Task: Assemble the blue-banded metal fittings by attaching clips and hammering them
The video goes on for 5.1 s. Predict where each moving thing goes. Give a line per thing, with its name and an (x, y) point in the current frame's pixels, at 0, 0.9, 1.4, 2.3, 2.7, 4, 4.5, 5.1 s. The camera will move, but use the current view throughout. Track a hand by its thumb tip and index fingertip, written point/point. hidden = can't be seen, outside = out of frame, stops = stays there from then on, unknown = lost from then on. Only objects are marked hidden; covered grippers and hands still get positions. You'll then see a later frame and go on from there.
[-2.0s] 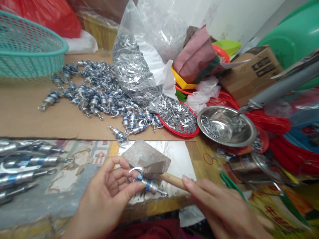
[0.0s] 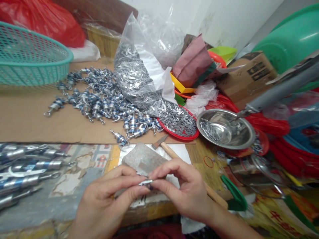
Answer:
wooden-handled hammer: (175, 157) (175, 157) (175, 157) (175, 157) (175, 157) (180, 179) (193, 175) (193, 175)
blue-banded metal fitting: (149, 185) (148, 197) (141, 188) (142, 178) (140, 180) (144, 182) hidden hidden
blue-banded metal fitting: (120, 138) (120, 138) (120, 138) (120, 138) (120, 138) (120, 138) (120, 138) (136, 159)
left hand: (147, 183)/(152, 184) (144, 188)/(145, 197) unknown
right hand: (153, 187)/(156, 178) (160, 215)/(149, 210) (151, 196)/(146, 186) (157, 172)/(147, 175) (149, 179)/(141, 182) (190, 191)/(178, 170) (184, 140)/(180, 138) (178, 123)/(177, 122)

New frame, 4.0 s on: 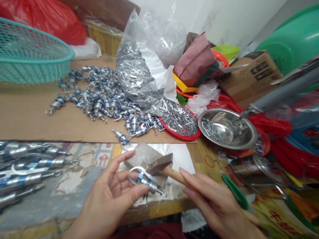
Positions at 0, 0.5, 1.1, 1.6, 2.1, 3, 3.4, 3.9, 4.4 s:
wooden-handled hammer: (183, 179) (196, 174) stops
blue-banded metal fitting: (147, 181) hidden hidden (77, 177) stops
blue-banded metal fitting: (122, 137) (122, 137) (138, 158) (143, 176) (148, 177) (148, 188) (144, 188) (144, 191) (146, 191)
right hand: (192, 190)/(181, 169) (186, 140)/(182, 137) (180, 122)/(179, 121) (152, 173)/(157, 170) (155, 184)/(153, 177) (163, 193)/(151, 194) (155, 202)/(148, 191) (152, 191)/(145, 188) (156, 194)/(148, 197)

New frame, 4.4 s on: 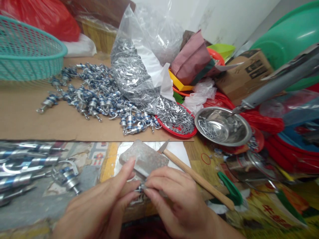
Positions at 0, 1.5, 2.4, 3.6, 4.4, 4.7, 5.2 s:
blue-banded metal fitting: (141, 189) (142, 192) (146, 188) (145, 187) (140, 184) (144, 182) (144, 182)
right hand: (150, 192)/(143, 195) (143, 178)/(148, 180) (149, 190)/(145, 182) (144, 199)/(147, 186) (150, 186)/(143, 182) (176, 124)/(172, 121) (181, 123)/(176, 123)

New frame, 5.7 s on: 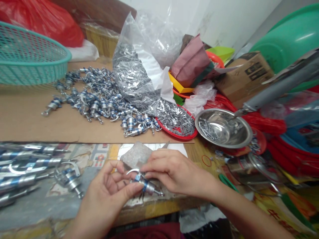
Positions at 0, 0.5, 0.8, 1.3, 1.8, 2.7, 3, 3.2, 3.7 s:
wooden-handled hammer: (165, 146) (165, 146) (165, 146) (187, 165) (189, 174) (188, 167) stops
blue-banded metal fitting: (145, 184) (144, 185) (144, 184) (146, 184) (146, 185) (147, 184) (150, 182) (150, 179) (145, 176)
small flat metal clip: hidden hidden hidden hidden hidden hidden hidden (173, 127) (144, 173)
left hand: (144, 182)/(125, 174) (145, 182)/(125, 173) (145, 182)/(125, 173) (144, 181)/(124, 174) (145, 182)/(124, 174) (142, 181)/(143, 183) (143, 183)/(147, 183) (143, 182)/(149, 178) (146, 180)/(151, 165)
right hand: (147, 175)/(141, 175) (145, 175)/(139, 179) (145, 168)/(137, 169) (178, 165)/(174, 158) (184, 183)/(163, 166) (177, 130)/(175, 129) (175, 125)/(175, 122) (179, 126)/(174, 125) (152, 170)/(144, 175)

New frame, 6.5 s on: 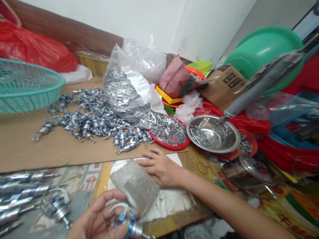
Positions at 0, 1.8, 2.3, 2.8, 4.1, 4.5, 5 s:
gray metal anvil block: (136, 187) (136, 184) (132, 177) stops
right hand: (145, 177)/(137, 173) (157, 203)/(150, 177) (168, 149)/(163, 145) (166, 137)/(166, 134) (148, 185)/(136, 195) (129, 192)/(117, 182) (146, 175)/(140, 170)

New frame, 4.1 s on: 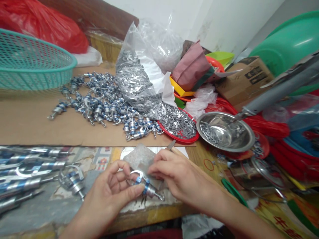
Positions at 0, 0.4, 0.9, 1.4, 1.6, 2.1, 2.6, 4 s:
wooden-handled hammer: (171, 146) (171, 146) (171, 146) (197, 173) (199, 173) (193, 179) (192, 176) hidden
blue-banded metal fitting: (146, 187) (145, 188) (145, 187) (145, 187) (146, 186) (146, 187) (142, 180) (149, 173)
left hand: (146, 185)/(129, 179) (146, 184)/(129, 177) (146, 183)/(129, 177) (146, 184)/(129, 175) (145, 184)/(129, 175) (144, 183)/(130, 171) (143, 173)/(134, 161) (148, 176)/(150, 170)
right hand: (159, 172)/(147, 180) (141, 177)/(130, 165) (158, 163)/(153, 157) (193, 179)/(189, 167) (200, 192)/(191, 172) (189, 184)/(182, 164) (177, 130)/(175, 128) (161, 156)/(155, 160)

